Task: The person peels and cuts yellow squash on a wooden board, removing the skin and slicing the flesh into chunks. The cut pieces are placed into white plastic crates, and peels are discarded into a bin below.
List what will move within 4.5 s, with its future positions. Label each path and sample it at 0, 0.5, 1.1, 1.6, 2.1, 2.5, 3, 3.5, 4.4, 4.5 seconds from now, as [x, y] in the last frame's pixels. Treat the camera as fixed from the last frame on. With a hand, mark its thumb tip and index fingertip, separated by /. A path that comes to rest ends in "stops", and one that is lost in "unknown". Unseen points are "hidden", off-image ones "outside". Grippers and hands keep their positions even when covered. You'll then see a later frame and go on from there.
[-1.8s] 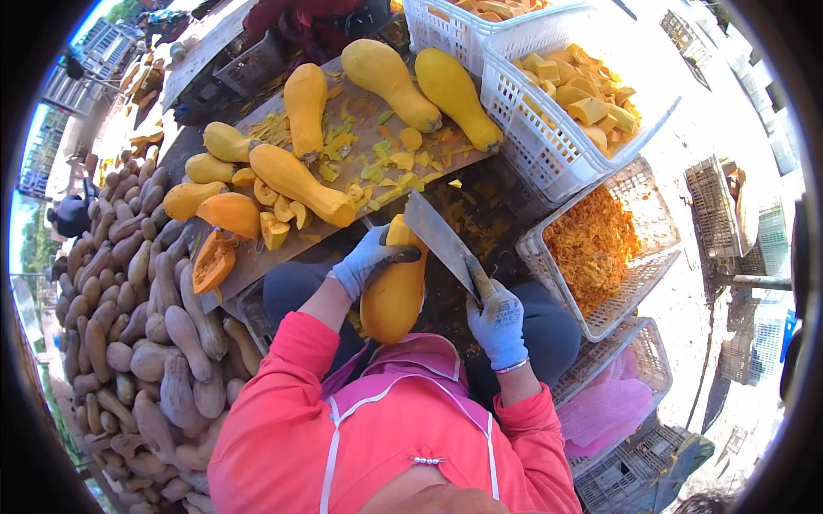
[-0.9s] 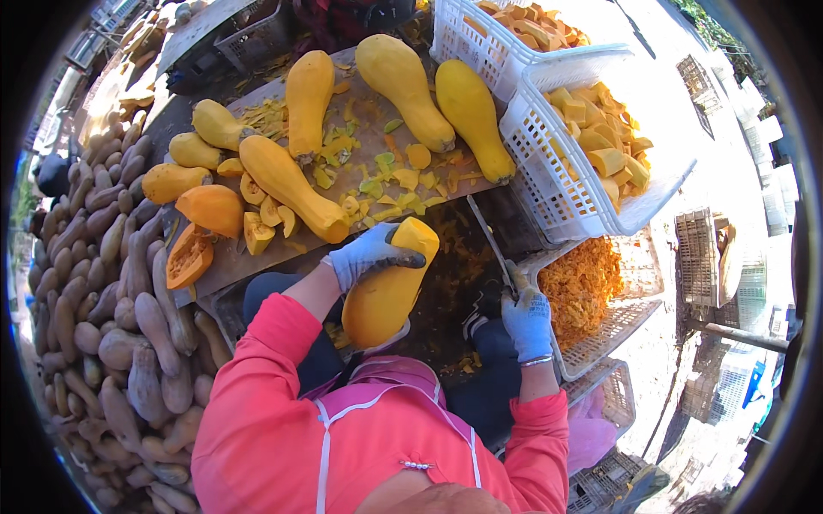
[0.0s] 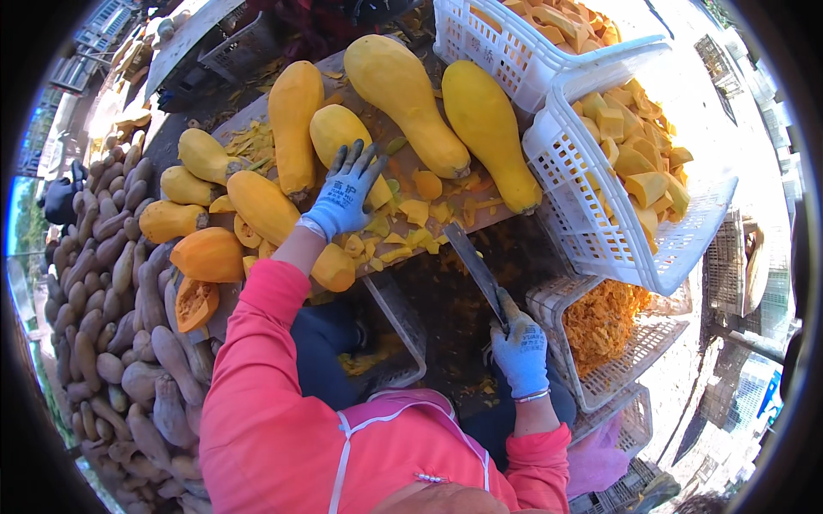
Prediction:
steel cleaver: [475, 267] [399, 224] [414, 211] [413, 230] [409, 220] [406, 205] [454, 208] [504, 213] [469, 260] [483, 269]
short peeled yellow squash: [347, 150] [340, 155] [350, 162] [353, 167] [352, 166] [345, 164] [354, 180] stops
thin squash end cap: [427, 185] [427, 185] [427, 185] [427, 185] [427, 185] [427, 185] [427, 185] [551, 139] hidden hidden
left hand: [368, 210]/[384, 158] [369, 203]/[391, 175] [374, 202]/[390, 171] [393, 198]/[394, 173] [390, 197]/[399, 173] [384, 202]/[390, 166] [420, 216]/[404, 177] [428, 198]/[422, 175] [641, 22]/[626, 19] [590, 57]/[580, 56]
right hand: [497, 323]/[503, 291] [405, 289]/[417, 262] [414, 264]/[428, 241] [406, 292]/[428, 257] [411, 284]/[428, 250] [413, 265]/[430, 232] [462, 276]/[471, 243] [496, 287]/[509, 249] [473, 310]/[478, 283] [485, 313]/[491, 286]

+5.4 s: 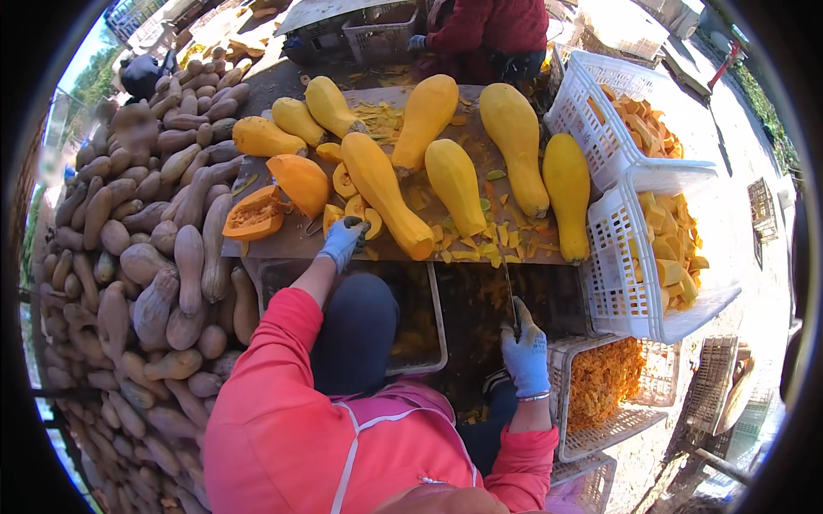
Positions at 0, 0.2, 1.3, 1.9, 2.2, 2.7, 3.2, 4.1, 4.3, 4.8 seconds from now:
steel cleaver: [505, 271] [482, 269] [513, 257] [534, 270] [502, 248] [502, 134] [471, 198] [431, 229] [445, 221] [412, 217]
long peeled orange squash: [383, 194] [383, 194] [392, 189] [420, 200] [410, 198] [385, 199] [378, 197] [367, 203] [366, 201] [361, 198]
thick orange squash slice: hidden hidden hidden hidden hidden hidden hidden [435, 206] [459, 197] [445, 186]
left hand: [365, 221]/[365, 223] [389, 232]/[379, 201] [399, 234]/[422, 210] [425, 232]/[442, 205] [421, 231]/[434, 203] [406, 226]/[401, 197] [411, 226]/[408, 189] [396, 228]/[394, 191] [396, 226]/[392, 188] [378, 222]/[377, 174]
right hand: [508, 328]/[517, 298] [487, 323]/[493, 293] [502, 301]/[499, 298] [514, 309]/[518, 297] [492, 305]/[505, 279] [465, 226]/[487, 187] [473, 229]/[479, 214] [435, 265]/[442, 254] [450, 249]/[445, 257] [411, 250]/[419, 239]

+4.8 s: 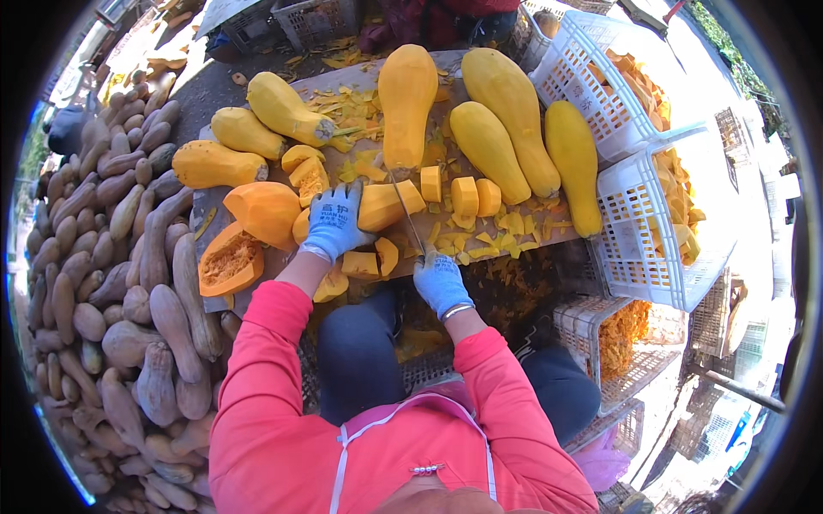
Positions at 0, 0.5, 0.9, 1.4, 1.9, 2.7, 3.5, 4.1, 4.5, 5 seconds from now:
steel cleaver: [409, 218] [431, 223] [390, 120] [394, 204] [394, 216] [406, 236] [418, 224] [453, 217] [558, 241] [562, 255]
orange squash end slice: [487, 198] [487, 198] [487, 198] [487, 198] [487, 198] [487, 198] [487, 198] [487, 198] [491, 197] [471, 191]
orange squash round with seeds: hidden hidden hidden hidden [394, 191] [394, 185] [412, 216] [422, 210] stops
left hand: [372, 231]/[357, 176] [364, 235]/[346, 182] [367, 235]/[345, 178] [366, 238]/[346, 182] [356, 240]/[334, 188] [381, 193]/[394, 166] [370, 179]/[367, 155] [430, 221]/[434, 191] [486, 213]/[477, 177] [442, 180]/[438, 168]
right hand: [418, 257]/[422, 241] [439, 267]/[443, 256] [414, 223]/[418, 177] [415, 243]/[413, 240] [418, 257]/[418, 246] [440, 285]/[440, 263] [428, 265]/[433, 252] [466, 272]/[468, 247] [548, 290]/[550, 272] [551, 304]/[549, 287]

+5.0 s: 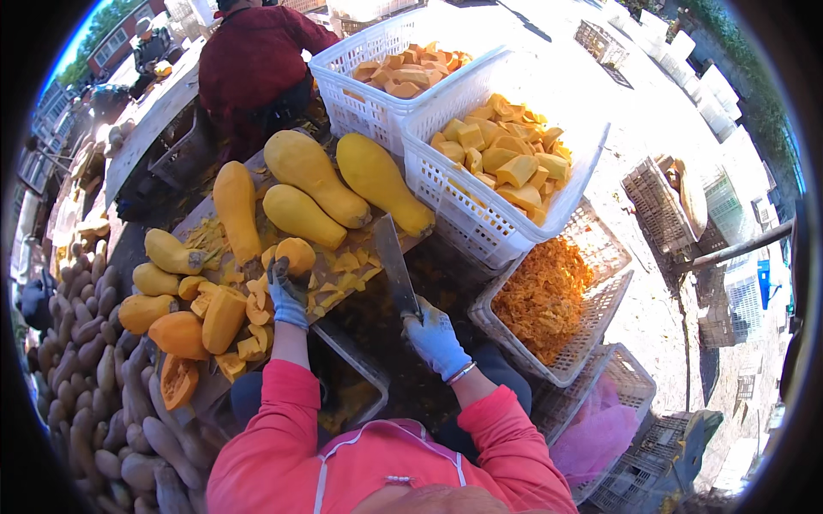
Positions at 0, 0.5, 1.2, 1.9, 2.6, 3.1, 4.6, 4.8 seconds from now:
steel cleaver: [396, 266] [418, 304] [383, 286] [374, 292] [384, 301] [387, 280] [337, 219] [334, 217]
short peeled yellow squash: [302, 216] [302, 216] [302, 216] [302, 216] [302, 216] [305, 224] [276, 258] [270, 258]
orange squash end slice: [294, 256] [493, 84] hidden hidden hidden hidden hidden hidden
thick orange squash slice: [270, 257] [270, 257] [288, 241] hidden hidden hidden hidden hidden
thick orange squash slice: [276, 278] [276, 278] hidden hidden [486, 139] hidden hidden hidden
left hand: [282, 257]/[282, 248] [456, 103]/[461, 97] [288, 238]/[270, 231] [277, 297]/[281, 271] [414, 161]/[418, 132] [306, 246]/[304, 205] [309, 274]/[288, 239] [309, 267]/[290, 226]
right hand: [405, 315]/[402, 300] [411, 318]/[408, 306] [398, 330]/[397, 310] [396, 339]/[395, 318] [397, 332]/[400, 313] [399, 324]/[403, 305] [351, 250]/[354, 254] [351, 247]/[352, 236]

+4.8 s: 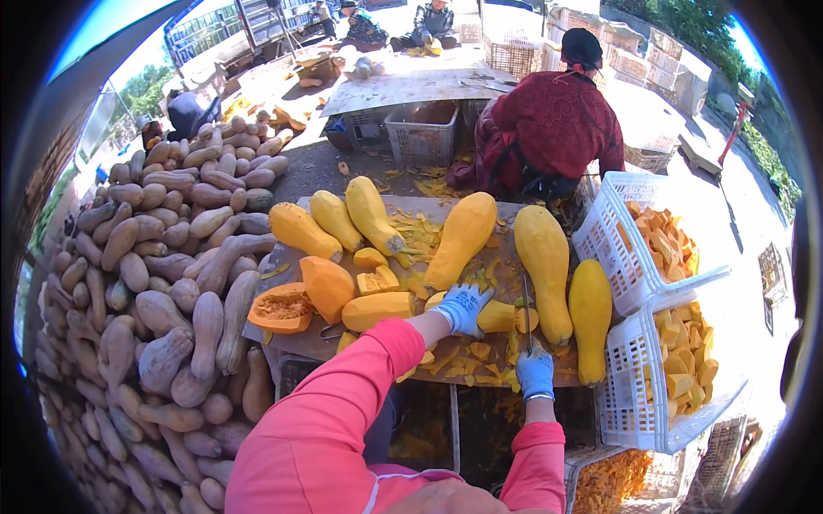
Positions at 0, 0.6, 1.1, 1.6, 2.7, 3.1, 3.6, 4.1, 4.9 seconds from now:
steel cleaver: [527, 312] [560, 258] [511, 312] [480, 308] [526, 310] [527, 333] [523, 300] [503, 304] [595, 378]
short peeled yellow squash: [472, 314] [471, 315] [467, 310] [459, 307] [455, 306] stops
yellow squash round with seeds: hidden hidden hidden [518, 303] [518, 303] [514, 287] [505, 300] stops
left hand: [481, 337]/[489, 291] [463, 340]/[468, 290] [464, 337]/[467, 288] [459, 334]/[463, 285] [460, 329]/[457, 282] [499, 306]/[503, 278] [478, 298]/[479, 280] [480, 310]/[484, 300] [524, 352]/[525, 326]
right hand: [523, 347]/[528, 337] [526, 322]/[538, 302] [510, 343]/[509, 341] [476, 350]/[481, 345] [520, 351]/[516, 352] [515, 374]/[513, 374] [510, 342]/[519, 333] [493, 334]/[491, 339] [572, 425]/[580, 409]

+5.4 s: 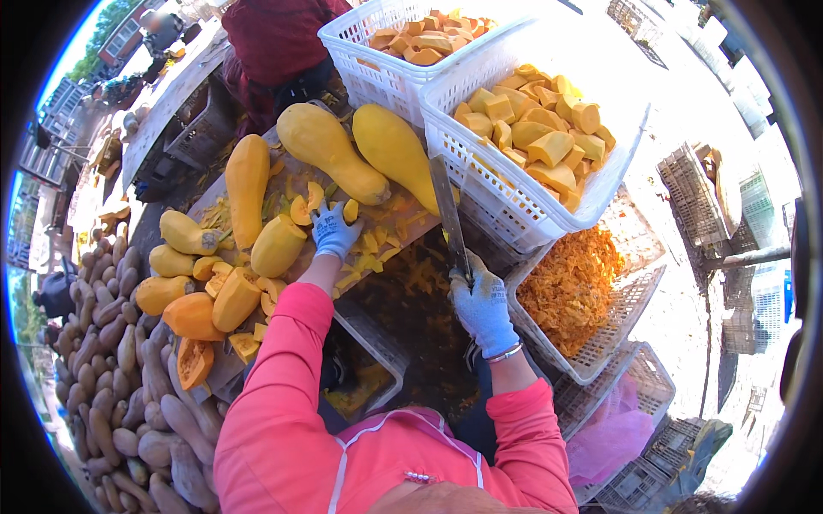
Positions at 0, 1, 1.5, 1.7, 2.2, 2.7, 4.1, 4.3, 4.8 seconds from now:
steel cleaver: [447, 212] [416, 247] [391, 254] [381, 252] [325, 268] [336, 271] [304, 248] [313, 242] [325, 239]
short peeled yellow squash: [278, 245] [282, 238] [284, 248] [283, 250] [283, 250] [293, 243] [278, 257] [290, 251] [310, 242]
left hand: [360, 224]/[342, 202] [293, 257]/[272, 212] [292, 271]/[295, 221] [291, 270]/[290, 219] [275, 229]/[265, 242] [298, 248]/[263, 224] [263, 246]/[261, 211] [272, 245]/[271, 207] [288, 250]/[294, 216]
right hand: [457, 275]/[459, 253] [438, 296]/[443, 283] [416, 299]/[421, 283] [405, 297]/[412, 282] [343, 308]/[347, 299] [346, 301]/[343, 307] [323, 280]/[333, 267] [333, 275]/[341, 266] [344, 271]/[349, 265]

